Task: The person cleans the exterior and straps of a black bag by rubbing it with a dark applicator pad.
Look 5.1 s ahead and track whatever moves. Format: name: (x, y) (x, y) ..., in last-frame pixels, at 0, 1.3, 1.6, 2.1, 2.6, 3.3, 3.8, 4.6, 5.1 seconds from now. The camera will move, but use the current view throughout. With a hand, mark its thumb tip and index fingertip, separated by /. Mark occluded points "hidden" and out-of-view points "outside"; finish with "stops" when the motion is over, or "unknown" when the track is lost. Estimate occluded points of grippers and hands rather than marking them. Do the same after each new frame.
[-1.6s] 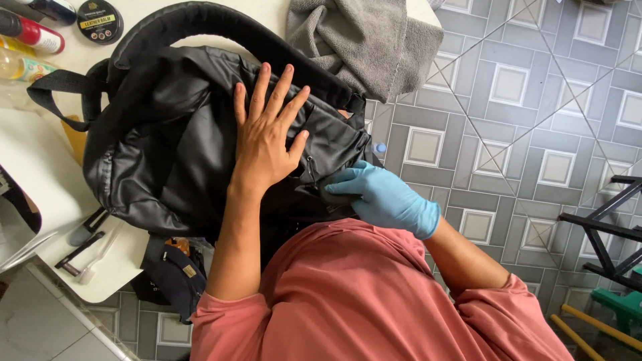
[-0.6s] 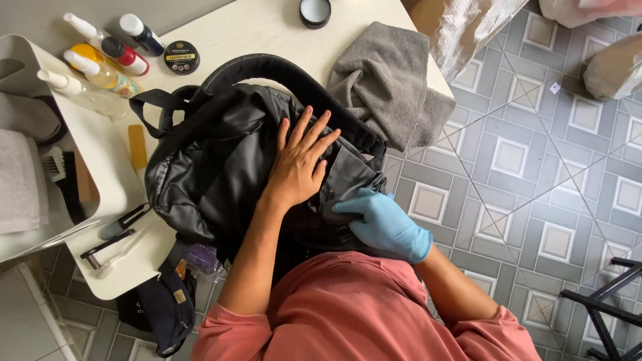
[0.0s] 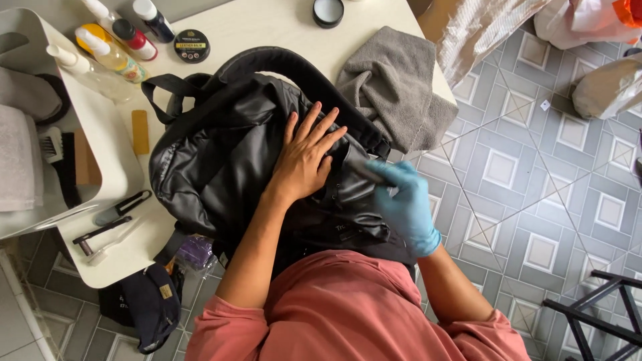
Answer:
black backpack: (265, 165) (259, 158) (258, 158) (256, 158) (256, 157) (264, 156) (265, 157) (263, 152) (263, 151)
dark round applicator pad: (369, 172) (346, 202) (336, 184) (329, 197) (329, 198) (396, 150) (356, 195) (374, 152) (384, 163)
left hand: (329, 159)/(345, 129) (328, 155)/(346, 130) (327, 155)/(345, 130) (326, 156)/(344, 131) (326, 155)/(344, 132) (338, 181)/(327, 181) (337, 183)/(329, 179) (331, 156)/(319, 161) (329, 156)/(316, 162)
right hand: (376, 183)/(361, 159) (375, 208)/(339, 192) (349, 198)/(324, 179) (343, 212)/(319, 192) (342, 211)/(320, 196) (402, 158)/(416, 136) (355, 200)/(346, 184) (370, 157)/(369, 143) (381, 164)/(378, 155)

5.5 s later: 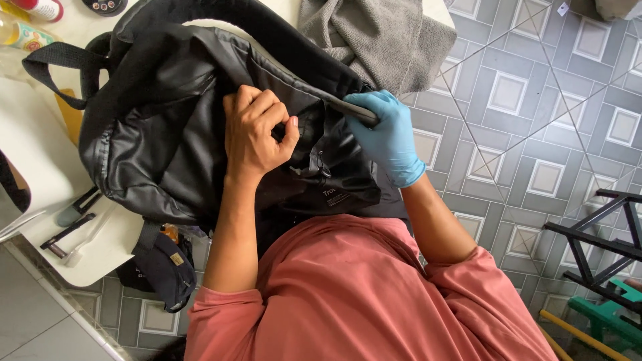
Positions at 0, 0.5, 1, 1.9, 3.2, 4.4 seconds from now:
black backpack: (219, 124) (223, 122) (224, 122) (224, 125) (219, 127) (215, 146)
dark round applicator pad: (354, 111) (367, 121) (352, 117) (351, 115) (341, 123) (303, 84)
left hand: (296, 120)/(282, 128) (316, 130)/(303, 132) (311, 136)/(300, 138) (311, 137)/(300, 138) (262, 78)/(232, 99) (232, 97)/(240, 131)
right hand: (347, 114)/(344, 100) (363, 123)/(358, 109) (346, 119)/(342, 101) (350, 124)/(346, 107) (330, 130)/(323, 110) (305, 87)/(286, 72)

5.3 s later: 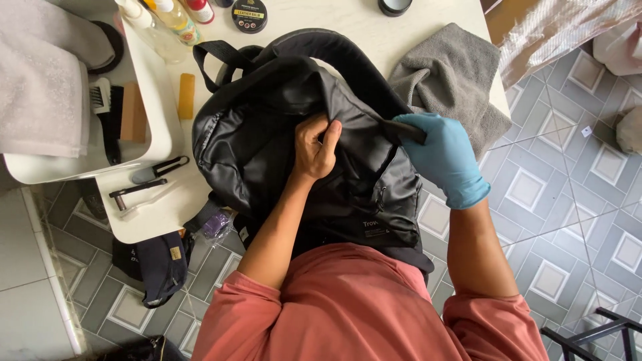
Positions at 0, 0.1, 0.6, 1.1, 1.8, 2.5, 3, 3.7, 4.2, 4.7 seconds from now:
black backpack: (301, 158) (302, 159) (306, 162) (305, 161) (306, 163) (307, 176) (303, 189) stops
dark round applicator pad: (404, 131) (409, 135) (346, 87) (382, 118) (373, 111) (365, 168) (345, 189) (393, 164) (345, 181) (348, 172)
left hand: (338, 120)/(331, 146) (339, 121)/(332, 147) (334, 122)/(331, 149) (336, 124)/(329, 151) (336, 128)/(329, 154) (319, 199)/(318, 179) (323, 209)/(323, 193) (334, 199)/(332, 190) (341, 201)/(337, 189) (344, 206)/(337, 198)
right hand: (402, 137)/(392, 120) (406, 140)/(398, 124) (341, 87)/(334, 64) (376, 124)/(372, 103) (369, 122)/(357, 89) (372, 187)/(354, 164) (353, 211)/(330, 183) (398, 186)/(388, 156) (360, 211)/(336, 175) (338, 226)/(306, 202)

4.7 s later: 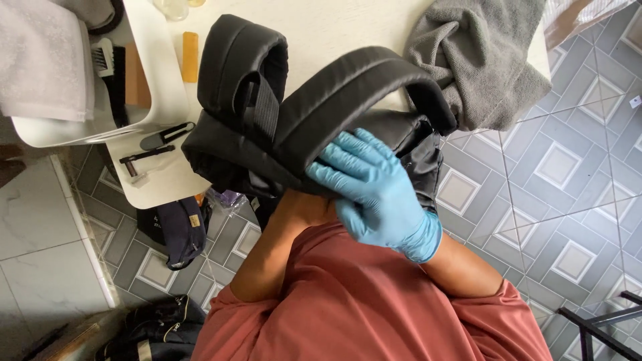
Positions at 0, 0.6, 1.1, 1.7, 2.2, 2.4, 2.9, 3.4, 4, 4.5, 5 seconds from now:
black backpack: (309, 156) (312, 156) (308, 154) (309, 154) (311, 151) (310, 150) (311, 152) (317, 152) (314, 167) (300, 194) (314, 192)
dark round applicator pad: (354, 138) (358, 127) (356, 140) (364, 147) (410, 121) (373, 147) (396, 136) (420, 123) (333, 149) (332, 166) (344, 159)
left hand: (350, 176)/(344, 167) (350, 184)/(345, 165) (351, 176)/(346, 158) (347, 179)/(343, 160) (338, 167)/(342, 151) (331, 169)/(328, 142) (334, 169)/(328, 141) (335, 169)/(332, 137) (346, 171)/(340, 151) (345, 203)/(352, 180) (381, 190)/(358, 186)
right hand: (341, 196)/(307, 170) (360, 133)/(335, 115) (372, 162)/(347, 128) (381, 196)/(349, 161) (418, 148)/(401, 119) (383, 188)/(355, 167) (409, 165)/(383, 143) (429, 149)/(415, 119) (356, 181)/(328, 141) (338, 180)/(320, 154) (336, 149)/(319, 137)

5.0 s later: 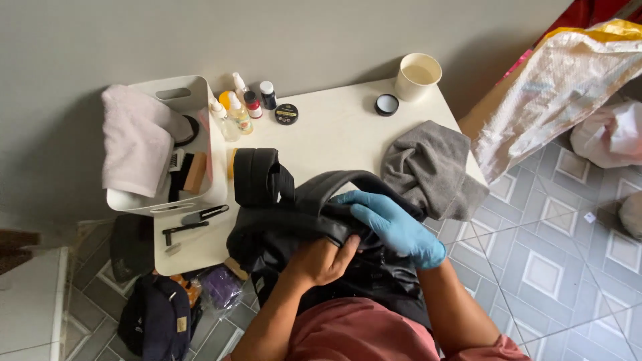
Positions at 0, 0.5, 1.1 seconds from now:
black backpack: (323, 239) (324, 240) (323, 216)
dark round applicator pad: (344, 212) (362, 215) (430, 191)
left hand: (369, 232)/(354, 239) (376, 239)/(360, 248) (374, 210)/(373, 198)
right hand: (339, 203)/(328, 199) (366, 210)/(354, 208) (441, 194)/(442, 179)

